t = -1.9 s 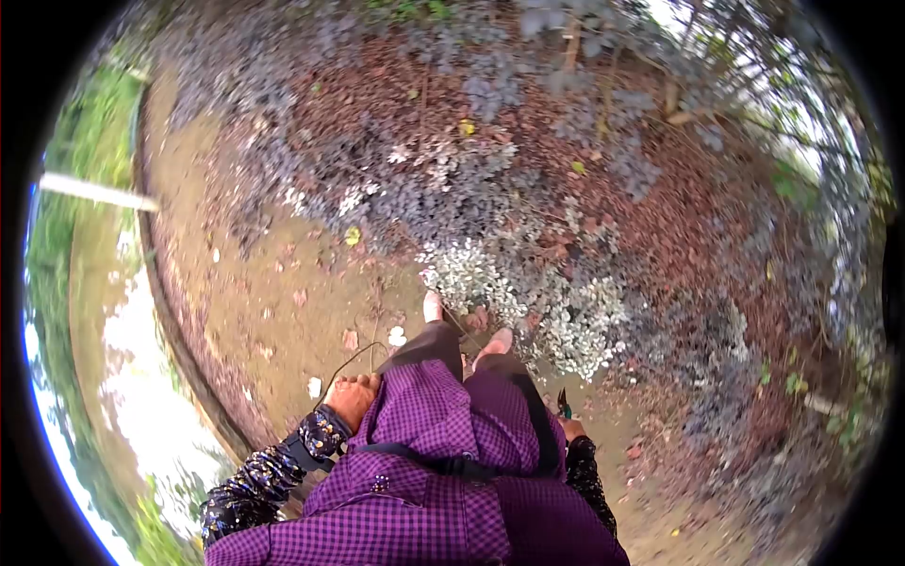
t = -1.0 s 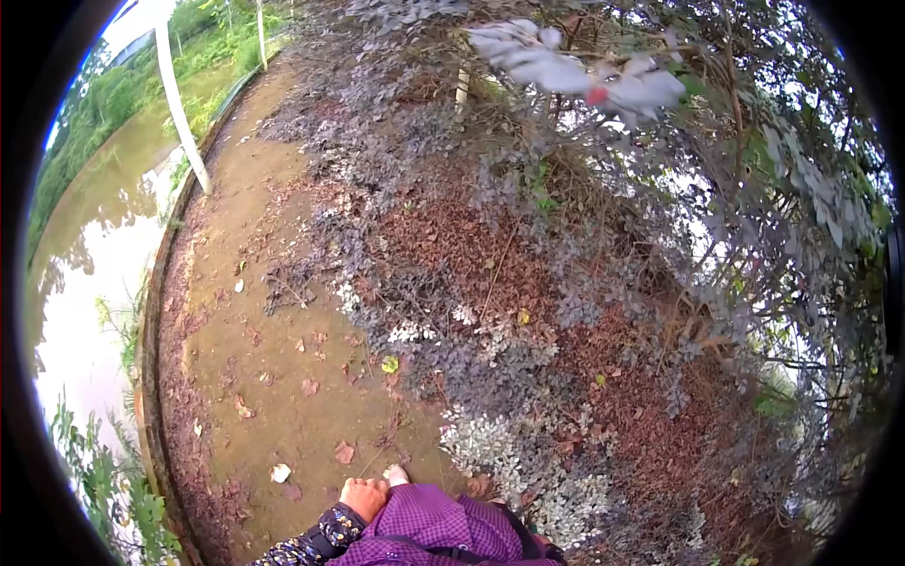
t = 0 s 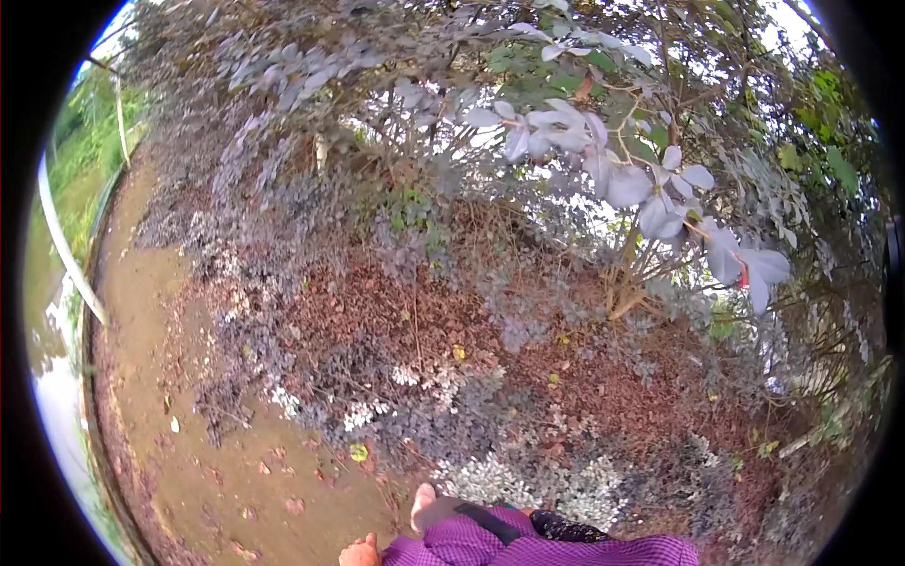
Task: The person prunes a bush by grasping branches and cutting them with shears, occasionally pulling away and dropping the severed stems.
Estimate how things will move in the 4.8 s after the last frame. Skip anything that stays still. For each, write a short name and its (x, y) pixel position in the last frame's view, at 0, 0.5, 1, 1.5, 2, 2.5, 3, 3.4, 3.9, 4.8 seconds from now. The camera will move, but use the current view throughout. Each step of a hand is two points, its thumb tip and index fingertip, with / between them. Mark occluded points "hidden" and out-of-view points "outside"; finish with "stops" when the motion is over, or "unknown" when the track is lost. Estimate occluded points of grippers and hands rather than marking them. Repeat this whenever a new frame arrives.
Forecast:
teal-handled pruning shears: (519, 497) (488, 464) (509, 438) (541, 393) (558, 242) (562, 253) (554, 242) (537, 283) (508, 334) (435, 361)
slender purple-leaved sprig: (643, 191) (643, 191) (655, 174) (487, 256) (465, 236) (466, 237) (451, 239) (443, 282) hidden hidden
bushy purple-leaved sprig: hidden hidden hidden hidden hidden hidden hidden (334, 80) (334, 80) (332, 170)
left hand: (381, 547)/(371, 532) (498, 406)/(521, 362) (618, 163)/(660, 201) (468, 249)/(489, 273) (438, 224)/(465, 242) (446, 223)/(468, 242) (430, 233)/(456, 247) (435, 274)/(459, 290) (317, 102)/(366, 113) (307, 163)/(308, 175)
right hand: (504, 519)/(506, 517) (481, 471)/(483, 468) (484, 486)/(490, 482) (516, 396)/(516, 397) (537, 253)/(546, 242) (533, 273)/(548, 257) (526, 259)/(536, 255) (517, 302)/(523, 305) (486, 349)/(491, 352) (417, 373)/(421, 377)

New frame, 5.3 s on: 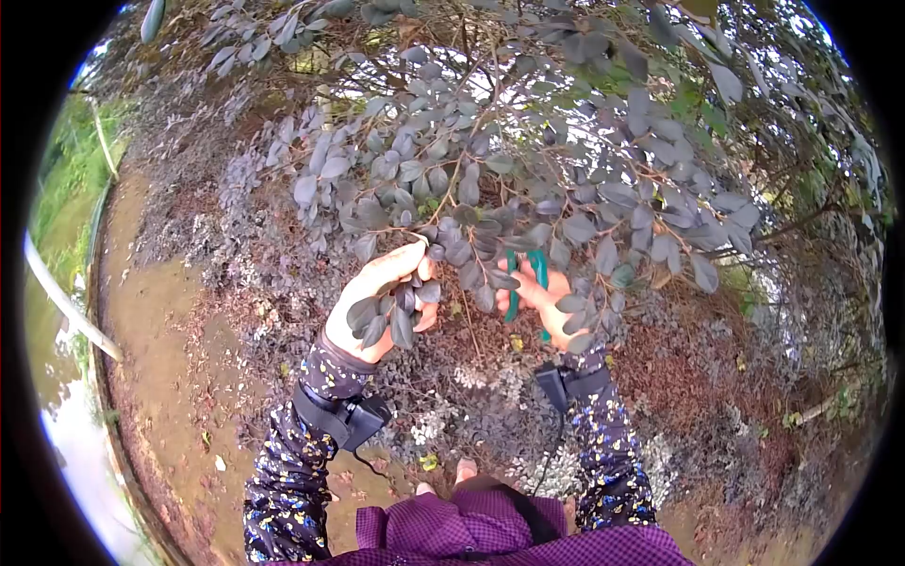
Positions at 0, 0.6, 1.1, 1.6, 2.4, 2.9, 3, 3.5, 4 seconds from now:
teal-handled pruning shears: (525, 258) (515, 186) (527, 173) (530, 174) (499, 332) (515, 417) (515, 419) (505, 418) (508, 429)
bushy purple-leaved sprig: (431, 233) (432, 226) (434, 226) (438, 239) (381, 327) (419, 349) (409, 349) hidden hidden
forked branch with purple leaves: hidden hidden hidden hidden (343, 163) (343, 163) (343, 163) (343, 163) (382, 207)
left hand: (408, 241)/(420, 268) (415, 239)/(429, 267) (412, 241)/(425, 266) (411, 255)/(416, 277) (395, 355)/(403, 358) (410, 356)/(428, 372) (413, 344)/(435, 363) (353, 124)/(412, 150) (378, 256)/(390, 276)
right hand: (519, 270)/(507, 266) (536, 230)/(524, 235) (540, 225)/(532, 232) (529, 227)/(528, 237) (488, 354)/(497, 361) (499, 426)/(506, 438) (500, 429)/(506, 439) (490, 429)/(498, 438) (492, 435)/(500, 445)

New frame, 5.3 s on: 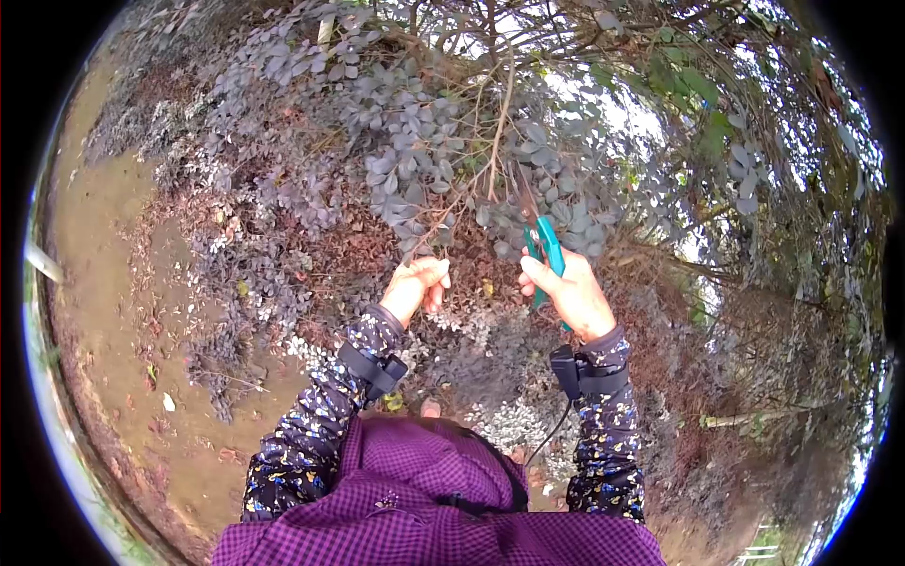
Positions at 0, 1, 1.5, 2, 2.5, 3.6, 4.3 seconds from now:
teal-handled pruning shears: (536, 226) (525, 160) (507, 149) (516, 235) (504, 194) (493, 182) (508, 184)
forked branch with purple leaves: (464, 191) (453, 194) (436, 190) (452, 256) (445, 215) (436, 191) (439, 198)
left hand: (444, 259)/(444, 281) (442, 261)/(440, 282) (433, 260)/(431, 283) (395, 270)/(404, 267) (458, 269)/(462, 260) (431, 225)/(435, 220) (439, 227)/(444, 219)
right hand: (524, 259)/(528, 258) (517, 179)/(533, 207) (501, 162)/(512, 190) (508, 244)/(520, 267) (494, 211)/(506, 232) (492, 206)/(490, 216) (514, 201)/(502, 214)

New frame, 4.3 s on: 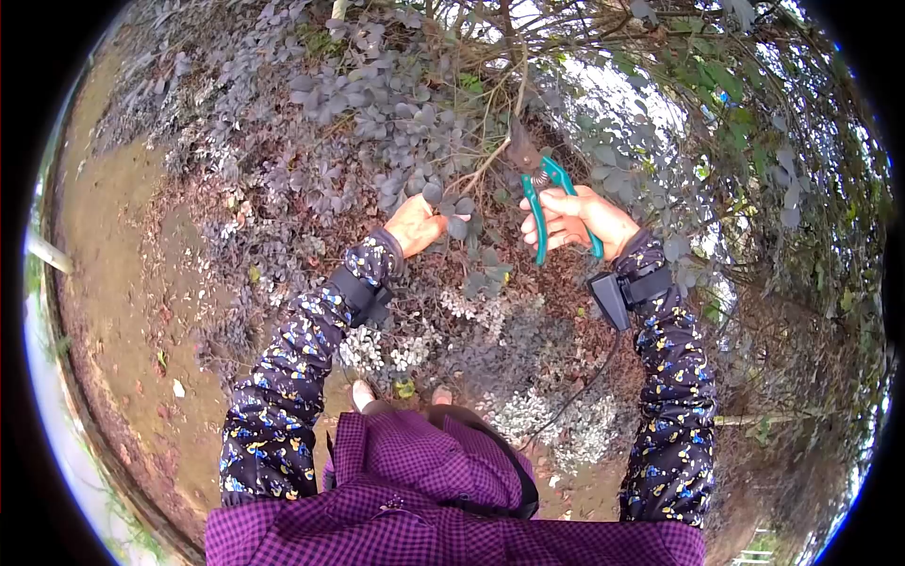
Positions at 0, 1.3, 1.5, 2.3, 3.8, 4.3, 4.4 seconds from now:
teal-handled pruning shears: (536, 171) (521, 143) (520, 137) (472, 234) (531, 313) (551, 330) (549, 339)
forked branch with purple leaves: (460, 184) (448, 156) (456, 160) (374, 204) hidden hidden hidden
thin bare twig: hidden hidden hidden hidden (550, 256) (577, 258) (570, 259)
left hand: (459, 215)/(465, 207) (451, 184)/(454, 187) (465, 175)/(461, 202) (372, 199)/(374, 199) (494, 376)/(487, 379) (523, 407)/(523, 402) (532, 429)/(523, 427)
right hand: (543, 190)/(528, 204) (520, 169)/(498, 170) (521, 162)/(498, 164) (470, 256)/(481, 270) (509, 350)/(503, 321) (538, 386)/(518, 341) (548, 406)/(520, 354)

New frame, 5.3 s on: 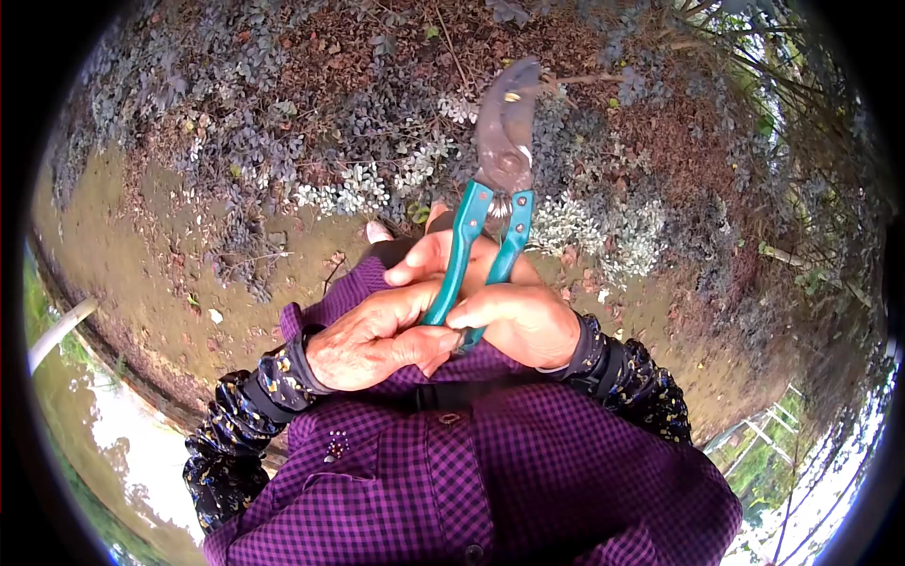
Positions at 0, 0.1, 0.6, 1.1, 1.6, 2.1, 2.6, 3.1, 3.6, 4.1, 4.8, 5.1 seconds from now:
teal-handled pruning shears: (499, 200) (488, 204) (488, 229) (491, 242) (487, 199) (486, 156) (480, 121) (348, 74) (277, 113) (306, 89) (350, 11) outside
thin bare twig: (577, 81) (575, 84) (485, 111) hidden hidden hidden hidden hidden hidden hidden hidden hidden
left hand: (451, 339)/(452, 338) (452, 334)/(453, 332) (472, 327)/(505, 356) (465, 358)/(445, 377) (451, 310)/(439, 313) (427, 73)/(368, 125) (231, 57)/(263, 83) (123, 107)/(133, 108) (161, 94)/(184, 91) (114, 54)/(154, 24) outside unknown
right hand: (461, 299)/(423, 248) (471, 277)/(443, 250) (517, 280)/(494, 308) (486, 290)/(492, 308) (471, 293)/(416, 247) (481, 234)/(443, 200) (483, 191)/(438, 171) (324, 128)/(323, 129) (256, 163)/(265, 160) (276, 136)/(288, 131) (308, 59)/(323, 51) (284, 6)/(297, 5)

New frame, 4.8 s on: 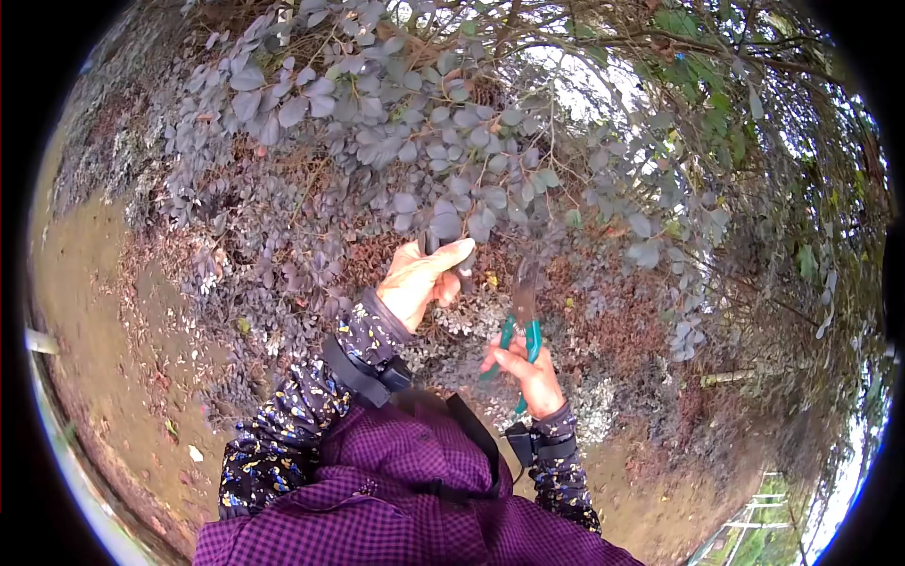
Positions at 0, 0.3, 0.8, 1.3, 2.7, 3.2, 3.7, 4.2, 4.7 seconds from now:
teal-handled pruning shears: (522, 323) (511, 281) (521, 267) (527, 259) (501, 222) (514, 189) (514, 170) (456, 321) (487, 396)
small purple-leaved sprig: hidden hidden hidden hidden (427, 155) (448, 162) (447, 167) (389, 302) hidden
left hand: (470, 240)/(471, 249) (480, 262)/(493, 257) (484, 286)/(496, 268) (459, 293)/(471, 279) (424, 174)/(426, 180) (433, 187)/(432, 201) (430, 194)/(434, 204) (375, 323)/(373, 314) (386, 378)/(385, 362)
right hand: (498, 348)/(495, 338) (490, 305)/(483, 298) (500, 291)/(491, 280) (504, 283)/(498, 288) (481, 235)/(475, 239) (499, 210)/(490, 200) (499, 194)/(491, 182) (447, 339)/(456, 346) (474, 399)/(473, 409)

